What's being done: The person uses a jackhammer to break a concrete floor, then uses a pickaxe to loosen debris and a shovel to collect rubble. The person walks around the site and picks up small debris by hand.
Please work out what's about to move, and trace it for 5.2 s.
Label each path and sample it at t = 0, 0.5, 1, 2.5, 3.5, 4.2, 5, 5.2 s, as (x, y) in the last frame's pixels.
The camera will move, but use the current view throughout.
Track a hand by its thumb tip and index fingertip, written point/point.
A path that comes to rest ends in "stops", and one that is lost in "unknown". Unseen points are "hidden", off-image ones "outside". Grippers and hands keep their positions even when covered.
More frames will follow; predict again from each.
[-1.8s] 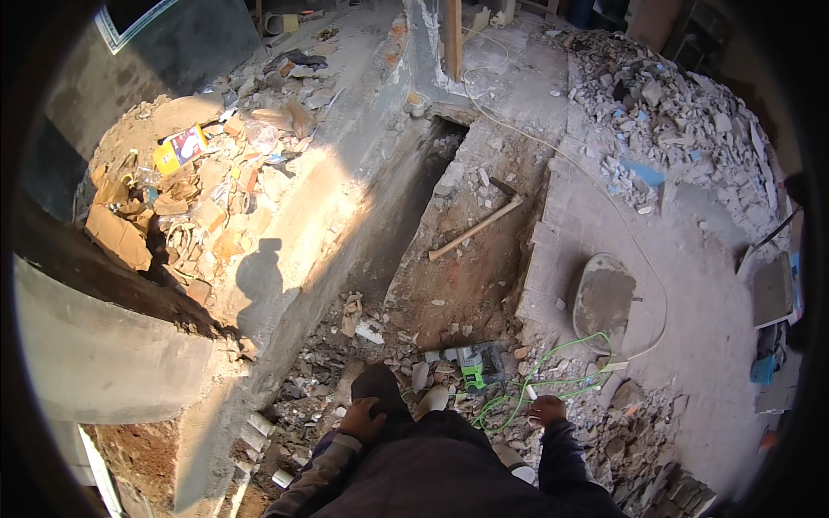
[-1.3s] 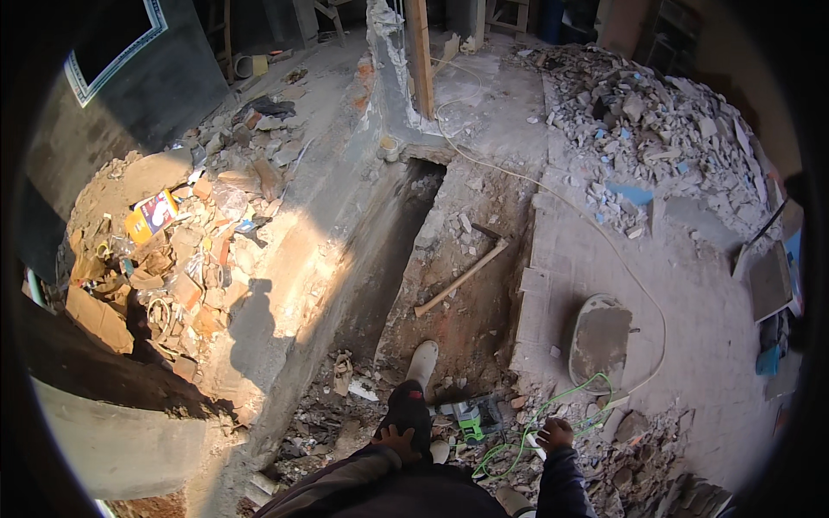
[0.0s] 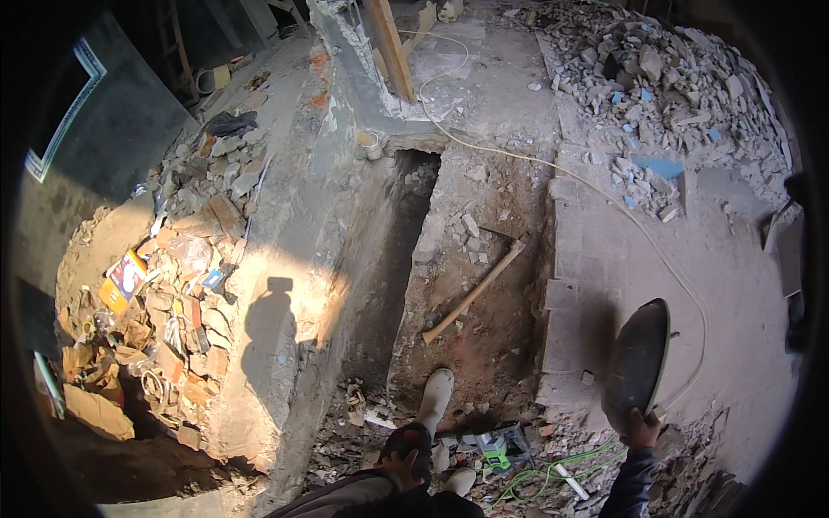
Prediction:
grey plastic scoop pan: (637, 364) (596, 448) (511, 473) outside outside outside outside (326, 515)
wooden-handled hoe: (481, 286) (481, 286) (481, 286) (481, 286) (482, 292) (496, 296) (402, 446) (392, 456)
left hand: (422, 481)/(413, 451) outside outside outside outside outside outside outside
right hand: (635, 411)/(636, 409) (627, 507)/(630, 502) (559, 510)/(570, 506) outside (455, 312)/(471, 318) (487, 326)/(488, 330) (404, 468)/(410, 466) (393, 479)/(398, 476)

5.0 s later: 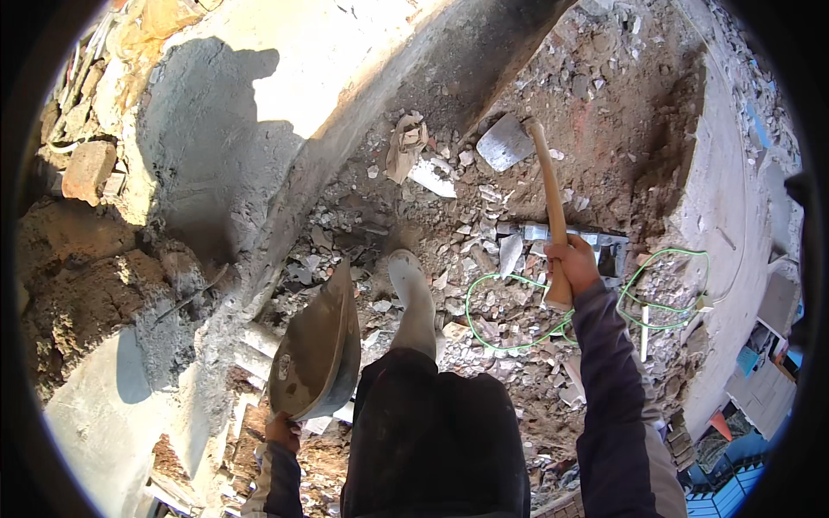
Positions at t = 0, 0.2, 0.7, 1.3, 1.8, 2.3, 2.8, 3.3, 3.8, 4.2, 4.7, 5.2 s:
grey plastic scoop pan: (316, 350) (323, 335) (382, 313) (396, 347) (397, 346) (389, 336) stops
wooden-handled hoe: (553, 205) (551, 262) (479, 307) (437, 287) (445, 334) (412, 301) (351, 228) (371, 287) (393, 356) (364, 223) (344, 280) (361, 211)
left hand: (286, 411)/(289, 412) (287, 396)/(289, 397) (328, 359)/(311, 340) (373, 396)/(355, 385) (400, 408)/(399, 417) (410, 301)/(404, 306) (347, 247)/(340, 244) (358, 290)/(352, 288) (410, 355)/(403, 354) (370, 219)/(359, 211) (345, 280)/(336, 272) (362, 205)/(353, 194)
right hand: (552, 245)/(555, 243) (531, 265)/(532, 259) (482, 288)/(496, 256) (474, 298)/(487, 268) (457, 313)/(474, 285) (367, 372)/(371, 369) (316, 301)/(320, 301) (322, 357)/(326, 359) (389, 446)/(398, 440) (327, 306)/(333, 302) (321, 368)/(328, 364) (314, 286)/(318, 283)

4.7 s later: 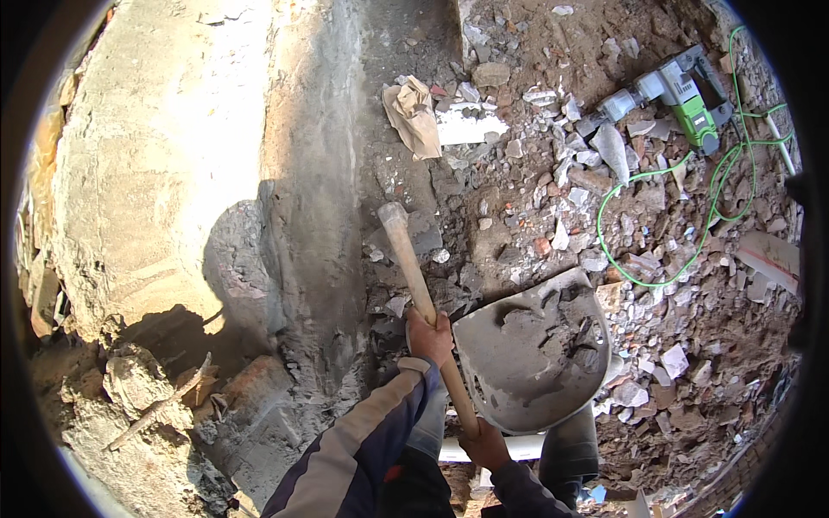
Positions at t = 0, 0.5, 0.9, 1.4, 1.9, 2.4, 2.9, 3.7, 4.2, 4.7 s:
grey plastic scoop pan: (532, 352) (532, 352) (532, 352) (532, 352) (532, 352) (530, 348) (550, 355) (600, 357) stops
wooden-handled hoe: (426, 308) (390, 198) (401, 267) (406, 259) (429, 307) (390, 345) (412, 351) (518, 382) (436, 261) (423, 315)
flat broken concrete slab: hidden hidden (441, 260) (441, 260) (441, 260) (441, 260) (441, 260) (522, 335) (519, 364) (519, 364)
left hand: (442, 310)/(425, 306) (406, 205)/(388, 199) (417, 261)/(402, 260) (423, 247)/(408, 244) (437, 291)/(430, 293) (407, 309)/(399, 310) (426, 302)/(422, 308) (542, 375)/(531, 376) (464, 266)/(444, 260) (432, 305)/(426, 314)
right hand: (462, 433)/(471, 423) (410, 336)/(414, 331) (435, 391)/(446, 383) (437, 390)/(450, 381) (426, 440)/(440, 436) (572, 403)/(590, 403) (629, 382)/(630, 376) (566, 516)/(571, 496) (472, 416)/(481, 400) (437, 427)/(448, 420)

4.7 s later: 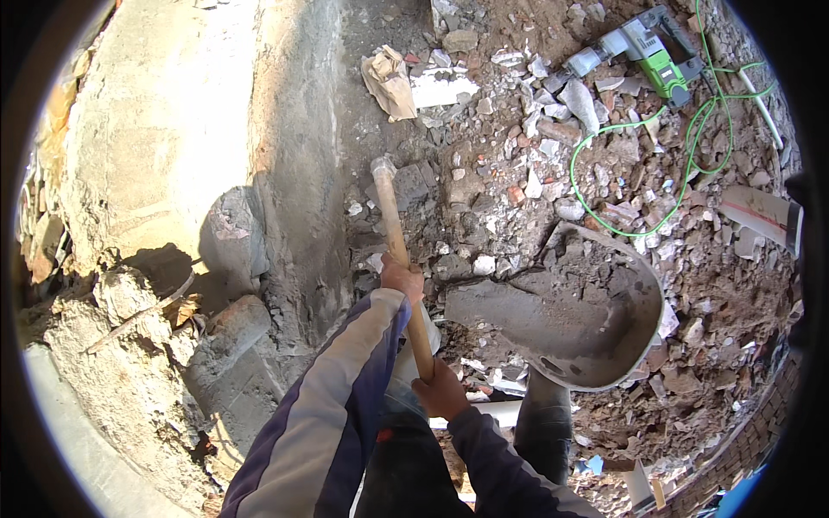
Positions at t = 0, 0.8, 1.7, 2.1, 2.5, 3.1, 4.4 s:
wooden-handled hoe: (402, 263) (383, 308) (352, 256) (364, 262) (482, 318) (366, 196) (511, 295)
flat broken concrete slab: (495, 308) (483, 298) (752, 436) hidden hidden hidden hidden
left hand: (411, 254)/(406, 265) (402, 286)/(395, 282) (365, 257)/(364, 255) (378, 255)/(374, 259) (489, 291)/(483, 292) (380, 191)/(359, 184) (538, 322)/(521, 314)
right hand: (419, 375)/(429, 369) (484, 296)/(489, 278) (744, 442)/(743, 447) (496, 382)/(491, 371) (524, 456)/(527, 446) (372, 316)/(381, 313) (525, 444)/(531, 431)

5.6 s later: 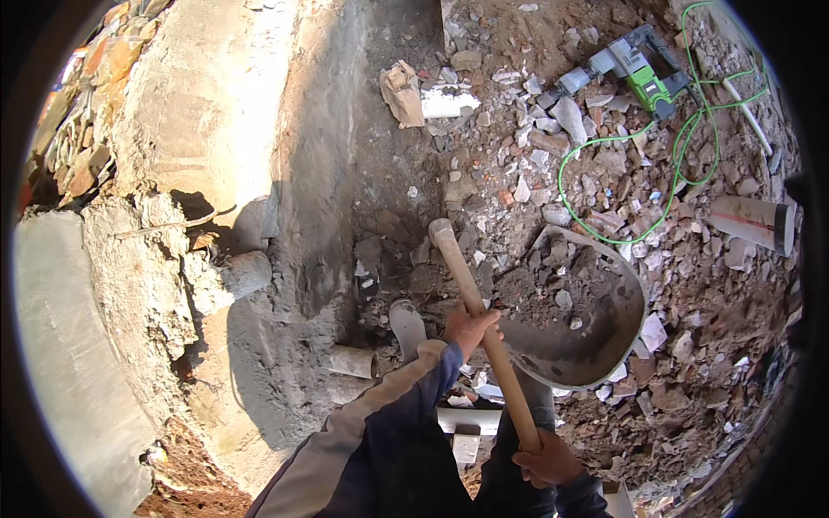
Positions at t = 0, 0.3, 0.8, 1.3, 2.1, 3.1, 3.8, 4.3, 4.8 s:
wooden-handled hoe: (484, 330) (508, 317) (388, 277) (390, 272) (526, 347) (419, 298) (418, 221) (409, 249) (415, 295)
left hand: (498, 315)/(489, 314) (531, 326)/(517, 319) (395, 265)/(380, 258) (400, 274)/(387, 267) (546, 346)/(533, 345) (439, 292)/(433, 294) (461, 254)/(447, 242) (421, 254)/(414, 249) (433, 289)/(428, 290)
right hand: (515, 456)/(524, 450) (533, 453)/(544, 443) (383, 366)/(390, 365) (396, 367)/(403, 366) (548, 482)/(562, 470) (417, 399)/(427, 398) (483, 387)/(497, 384) (409, 365)/(416, 361) (405, 404)/(419, 404)

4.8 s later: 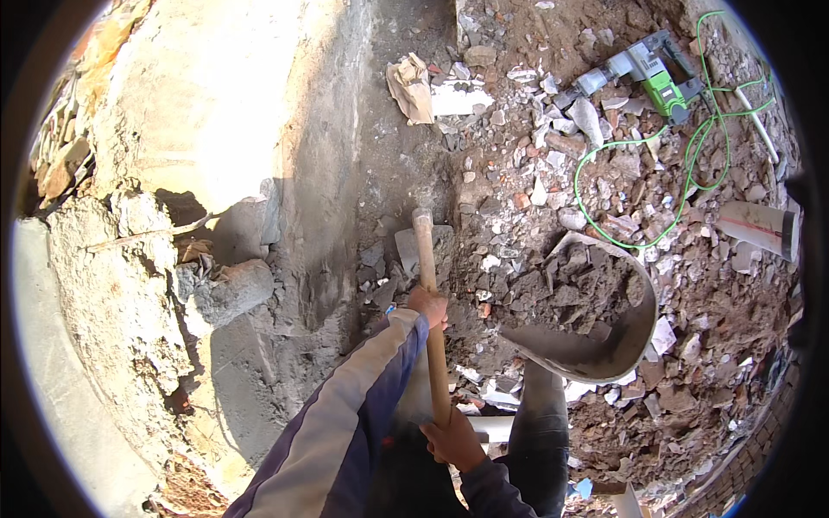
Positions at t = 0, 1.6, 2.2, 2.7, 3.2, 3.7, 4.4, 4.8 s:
wooden-handled hoe: (430, 304) (438, 335) (462, 212) (388, 304) (421, 349) (559, 376) (413, 313) (431, 351)
left hand: (447, 297)/(441, 298) (455, 324)/(450, 327) (502, 259)/(474, 236) (385, 298)/(397, 309) (433, 344)/(430, 347) (588, 388)/(580, 384) (409, 304)/(421, 320) (450, 355)/(441, 359)
right hand: (425, 422)/(438, 421) (436, 445)/(444, 446) (476, 392)/(484, 383) (395, 405)/(401, 402) (422, 442)/(431, 440) (603, 481)/(612, 475) (421, 410)/(433, 403) (417, 454)/(426, 450)

